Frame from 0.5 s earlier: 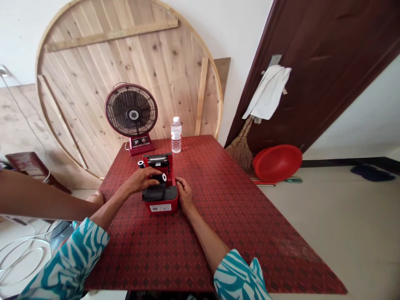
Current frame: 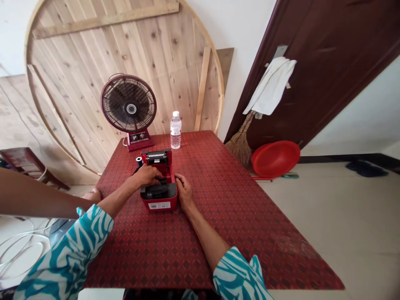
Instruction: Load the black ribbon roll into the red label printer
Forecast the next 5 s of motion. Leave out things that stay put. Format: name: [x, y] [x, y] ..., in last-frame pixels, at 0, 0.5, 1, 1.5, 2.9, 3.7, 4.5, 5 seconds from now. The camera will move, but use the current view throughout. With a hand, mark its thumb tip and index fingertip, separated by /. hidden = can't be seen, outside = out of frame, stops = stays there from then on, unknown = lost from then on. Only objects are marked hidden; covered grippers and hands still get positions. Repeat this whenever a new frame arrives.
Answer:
left hand: [159, 183]/[164, 181] [160, 182]/[164, 181] [155, 190]/[158, 189] [155, 198]/[158, 194] [136, 188]/[141, 179] [143, 189]/[144, 179] [143, 191]/[145, 180] [132, 179]/[134, 174]
right hand: [177, 179]/[173, 175] [177, 180]/[172, 175] [179, 175]/[177, 170] [173, 151]/[168, 148] [183, 181]/[176, 172] [181, 179]/[176, 174] stops

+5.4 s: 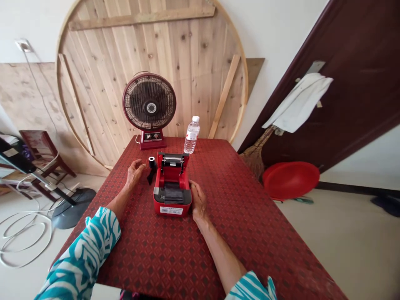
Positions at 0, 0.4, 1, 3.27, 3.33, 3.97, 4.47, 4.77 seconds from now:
black ribbon roll: [172, 188] [172, 188] [174, 184] [140, 174] stops
black ribbon roll: [152, 163] [152, 163] [152, 163] hidden [149, 158] [170, 175] [170, 179] [170, 180]
left hand: [146, 165]/[143, 161] [146, 164]/[143, 159] [174, 186]/[180, 184] unknown

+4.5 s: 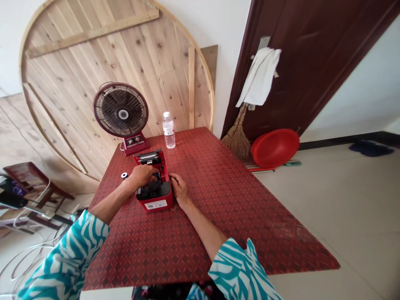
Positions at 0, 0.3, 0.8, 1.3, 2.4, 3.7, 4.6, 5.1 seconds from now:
left hand: [155, 179]/[159, 175] [156, 181]/[161, 178] [155, 201]/[158, 192] [154, 201]/[158, 195] [147, 201]/[144, 185] [139, 191]/[136, 190] [140, 192]/[137, 191] [148, 180]/[153, 179]
right hand: [173, 179]/[167, 175] [173, 178]/[168, 175] [170, 155]/[167, 151] [165, 152]/[161, 149] [170, 181]/[162, 174] [177, 177]/[173, 174] [175, 178]/[172, 175] [174, 178]/[170, 176]

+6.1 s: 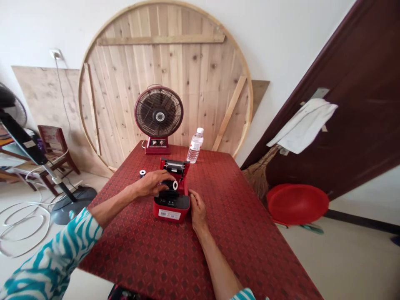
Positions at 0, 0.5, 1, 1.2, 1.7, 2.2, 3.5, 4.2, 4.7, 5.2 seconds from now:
black ribbon roll: [143, 174] [143, 174] [143, 174] [143, 174] [142, 177] [143, 177] [171, 185] stops
black ribbon roll: [169, 184] [154, 161] [154, 167] stops
left hand: [167, 185]/[175, 179] [154, 162]/[154, 156] [153, 165]/[154, 157] [142, 162]/[143, 157] [142, 178]/[142, 169] [143, 178]/[144, 172] [170, 185]/[176, 183] [160, 164]/[158, 158] [163, 162]/[164, 156] [159, 189]/[165, 189]
right hand: [192, 194]/[187, 189] [191, 193]/[188, 190] [191, 193]/[187, 189] [190, 193]/[187, 188] [239, 194]/[237, 191] [199, 190]/[201, 185] [193, 190]/[188, 185] stops

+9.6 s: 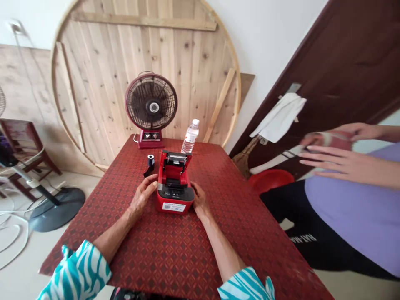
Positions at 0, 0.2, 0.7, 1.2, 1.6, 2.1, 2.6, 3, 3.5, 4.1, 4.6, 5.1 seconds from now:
left hand: [156, 181]/[157, 174] [137, 169]/[138, 165] [164, 150]/[165, 145] [160, 155]/[166, 160] [158, 182]/[165, 183] [159, 183]/[165, 184] [154, 180]/[160, 177] [158, 183]/[158, 177] [159, 184]/[157, 174] stops
right hand: [189, 186]/[184, 182] [189, 187]/[184, 182] [190, 185]/[184, 182] [190, 185]/[184, 181] [190, 186]/[184, 182] [194, 179]/[192, 173] [187, 178]/[187, 170] [195, 181]/[188, 176] [192, 183]/[187, 179] stops

